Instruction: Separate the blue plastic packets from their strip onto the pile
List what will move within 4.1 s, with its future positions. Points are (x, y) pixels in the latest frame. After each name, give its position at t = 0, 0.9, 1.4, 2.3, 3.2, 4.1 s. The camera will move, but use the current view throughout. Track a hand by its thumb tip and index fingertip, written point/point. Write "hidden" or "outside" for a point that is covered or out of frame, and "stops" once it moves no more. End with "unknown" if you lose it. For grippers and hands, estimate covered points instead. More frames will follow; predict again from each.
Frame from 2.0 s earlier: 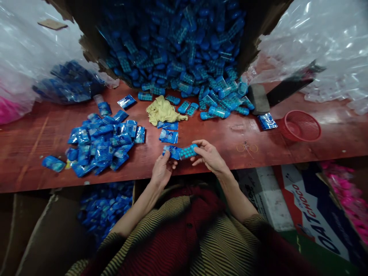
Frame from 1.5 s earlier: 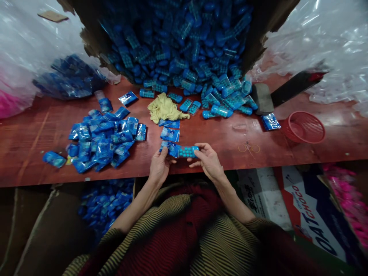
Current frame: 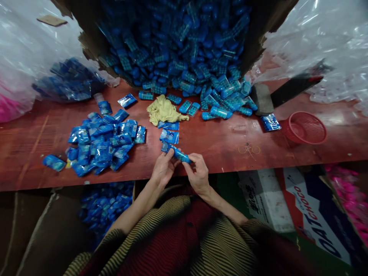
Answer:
blue plastic candy bottle: (182, 156) (179, 157) (179, 158) (180, 160) (142, 145) hidden
blue printed wrapper sleeve: (177, 153) (177, 155) (178, 156) (178, 159) (140, 143) hidden
left hand: (175, 148)/(174, 149) (177, 154)/(180, 149) (178, 159)/(184, 153) (181, 160)/(185, 164) (139, 145)/(149, 145) (167, 141)/(166, 133)
right hand: (185, 163)/(186, 159) (183, 162)/(185, 156) (181, 171)/(182, 145) (180, 171)/(179, 152) (177, 166)/(175, 152) (169, 111)/(169, 114)

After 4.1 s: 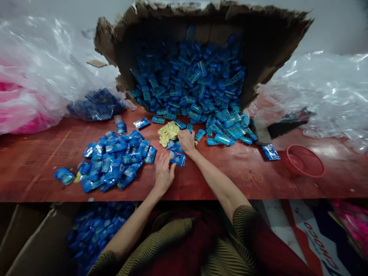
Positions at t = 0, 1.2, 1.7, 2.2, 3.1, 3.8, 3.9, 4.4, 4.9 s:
stack of flat blue wrapper sleeves: (178, 159) (179, 166) stops
left hand: (176, 164)/(175, 155) (177, 171)/(174, 161) (180, 171)/(179, 171) (181, 170)/(178, 172) (182, 175)/(180, 175) (183, 174)/(182, 173) (184, 174)/(182, 174) (182, 175)/(183, 177) (179, 178)/(179, 180)
right hand: (178, 135)/(177, 138) (183, 168)/(180, 167) (183, 168)/(183, 172) (181, 173)/(182, 171) (183, 174)/(184, 177) (184, 172)/(186, 179) (185, 172)/(186, 179) (188, 168)/(189, 181) (207, 148)/(207, 141)

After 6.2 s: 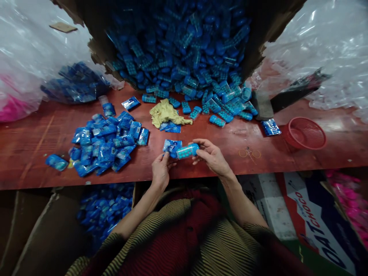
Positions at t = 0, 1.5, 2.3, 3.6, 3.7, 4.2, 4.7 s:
blue printed wrapper sleeve: (172, 153) (177, 154) (181, 158) (182, 155) (182, 154) (179, 154) (177, 155)
blue plastic candy bottle: (187, 151) (181, 158) (184, 162) (186, 157) (185, 155) (183, 155) (181, 156)
left hand: (170, 151)/(172, 154) (177, 150)/(179, 152) (182, 161)/(187, 158) (189, 162)/(191, 160) (189, 160)/(191, 160) (185, 156)/(188, 159) (183, 158)/(186, 159)
right hand: (195, 151)/(193, 142) (184, 165)/(186, 162) (184, 177)/(186, 143) (186, 169)/(185, 146) (186, 166)/(185, 147) (187, 159)/(186, 152) (187, 161)/(187, 152)

